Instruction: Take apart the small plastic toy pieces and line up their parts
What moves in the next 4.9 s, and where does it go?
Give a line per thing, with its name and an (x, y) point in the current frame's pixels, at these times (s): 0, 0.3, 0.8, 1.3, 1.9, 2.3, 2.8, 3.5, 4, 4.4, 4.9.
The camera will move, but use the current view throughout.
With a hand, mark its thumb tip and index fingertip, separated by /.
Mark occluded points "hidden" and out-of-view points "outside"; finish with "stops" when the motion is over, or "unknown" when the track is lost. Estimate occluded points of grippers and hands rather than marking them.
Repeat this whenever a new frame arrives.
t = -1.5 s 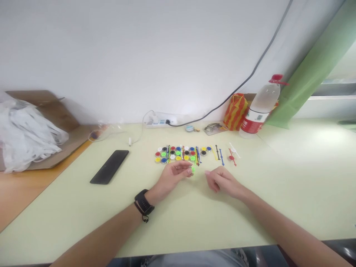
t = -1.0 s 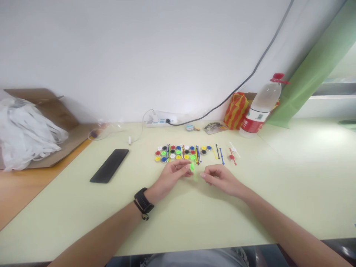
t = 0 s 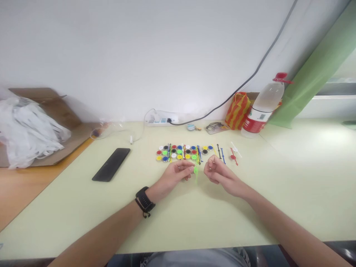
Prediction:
green plastic spinner toy: (196, 170) (198, 171) (199, 174) (197, 173) (199, 174) (200, 173) (227, 151) (231, 152) (244, 155) stops
red plastic spinner toy: (233, 156) (233, 156) (233, 156) (233, 156) (233, 156) (233, 156) (235, 155) (237, 154) (241, 155) (246, 157) (256, 161)
left hand: (195, 169)/(195, 167) (196, 173)/(195, 170) (198, 176)/(196, 172) (196, 171)/(196, 169) (198, 178)/(195, 171) (199, 182)/(197, 172) (197, 173)/(195, 173) stops
right hand: (208, 173)/(214, 171) (206, 174)/(213, 174) (204, 177)/(210, 178) (206, 174)/(204, 156) (200, 177)/(206, 182) (201, 175)/(209, 183) (230, 156)/(234, 160) (228, 152)/(232, 141) (242, 158)/(243, 155) (228, 156)/(225, 154) (229, 158)/(227, 161)

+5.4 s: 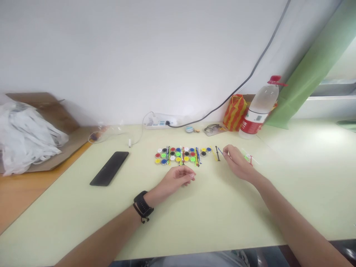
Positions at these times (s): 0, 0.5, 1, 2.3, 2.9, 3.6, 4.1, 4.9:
blue plastic stick: (222, 152) (214, 152) (219, 147) (214, 153) (215, 153) (214, 168) (203, 180) (200, 181)
blue plastic disc: (209, 149) (209, 149) (209, 149) (209, 149) (209, 149) (207, 175) (194, 186) (193, 184)
left hand: (196, 175)/(195, 178) (197, 176)/(195, 178) (197, 177)/(195, 179) (197, 177)/(195, 179) (198, 177)/(195, 179) (199, 186)/(199, 178) (200, 191)/(202, 188) (200, 188)/(198, 185)
right hand: (225, 153)/(226, 158) (217, 156)/(216, 157) (217, 153)/(215, 155) (220, 161)/(218, 161) (221, 160)/(216, 157) (223, 164)/(219, 167) (210, 178)/(206, 181) (204, 179)/(205, 184)

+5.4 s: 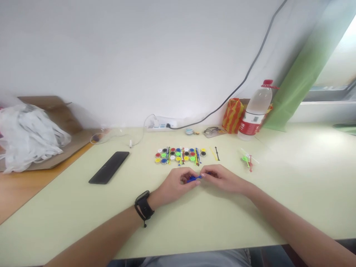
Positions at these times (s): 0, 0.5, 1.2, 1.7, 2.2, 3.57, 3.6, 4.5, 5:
blue plastic stick: (196, 178) (189, 173) (185, 172) (188, 174) (188, 178) (191, 168) (191, 168) (192, 169) (190, 166)
blue plastic disc: (192, 179) (191, 172) (190, 169) (193, 173) (192, 176) (191, 168) (190, 168) (191, 168) (189, 166)
left hand: (200, 182)/(199, 181) (198, 176)/(200, 174) (197, 173)/(197, 169) (198, 177)/(200, 174) (198, 179)/(198, 177) (191, 169)/(190, 164) (190, 169)/(189, 163) (190, 168)/(191, 163) (189, 164)/(191, 166)
right hand: (202, 175)/(203, 182) (200, 174)/(197, 173) (195, 171)/(196, 171) (201, 176)/(198, 176) (201, 178)/(200, 180) (202, 166)/(206, 179) (203, 164)/(212, 185) (212, 162)/(210, 160) (221, 154)/(219, 153)

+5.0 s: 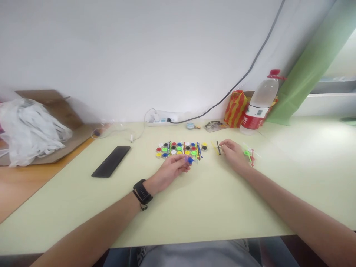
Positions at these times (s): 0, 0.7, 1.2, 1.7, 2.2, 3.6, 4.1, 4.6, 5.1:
blue plastic stick: (190, 160) (186, 160) (192, 165) stops
right hand: (222, 148)/(220, 147) (220, 151)/(217, 149) (210, 160)/(205, 144) (207, 160)/(215, 173) (200, 165)/(199, 162) (206, 160)/(208, 168) (200, 171)/(192, 161) (205, 160)/(221, 175) (199, 168)/(198, 164)

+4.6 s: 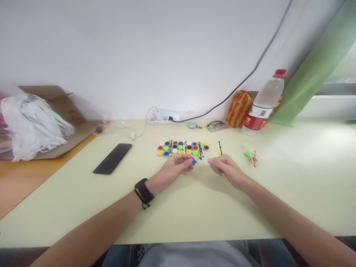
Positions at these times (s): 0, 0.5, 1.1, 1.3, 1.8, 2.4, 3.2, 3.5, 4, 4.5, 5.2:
blue plastic stick: (195, 162) (196, 164) (196, 166) (195, 164) (197, 166) (198, 165) (198, 166) (198, 167) (199, 167) (200, 168) (202, 166)
left hand: (194, 161)/(195, 160) (195, 162)/(196, 161) (195, 161)/(196, 164) (195, 162)/(195, 164) (196, 162)/(197, 164) (195, 162)/(196, 163) (197, 164)/(198, 165) (197, 164)/(197, 165) (197, 165)/(197, 164) (198, 165)/(199, 166) (198, 164)/(201, 165)
right hand: (207, 159)/(223, 175) (201, 168)/(200, 163) (202, 171)/(199, 159) (206, 162)/(219, 176) (201, 170)/(199, 167) (203, 164)/(206, 175) (201, 169)/(200, 167) (202, 167)/(200, 153) (200, 169)/(207, 172) (202, 172)/(199, 165) (203, 168)/(200, 167)

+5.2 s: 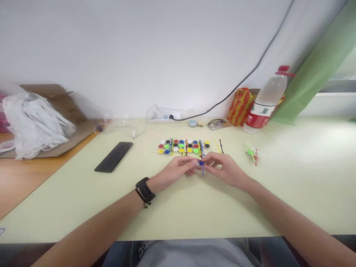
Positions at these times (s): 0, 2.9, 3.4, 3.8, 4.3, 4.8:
blue plastic stick: (203, 165) (240, 151) (240, 151) (240, 151) hidden hidden
blue plastic disc: (201, 162) (238, 150) (238, 150) (238, 150) hidden hidden
left hand: (198, 162)/(202, 164) (200, 166)/(198, 172) stops

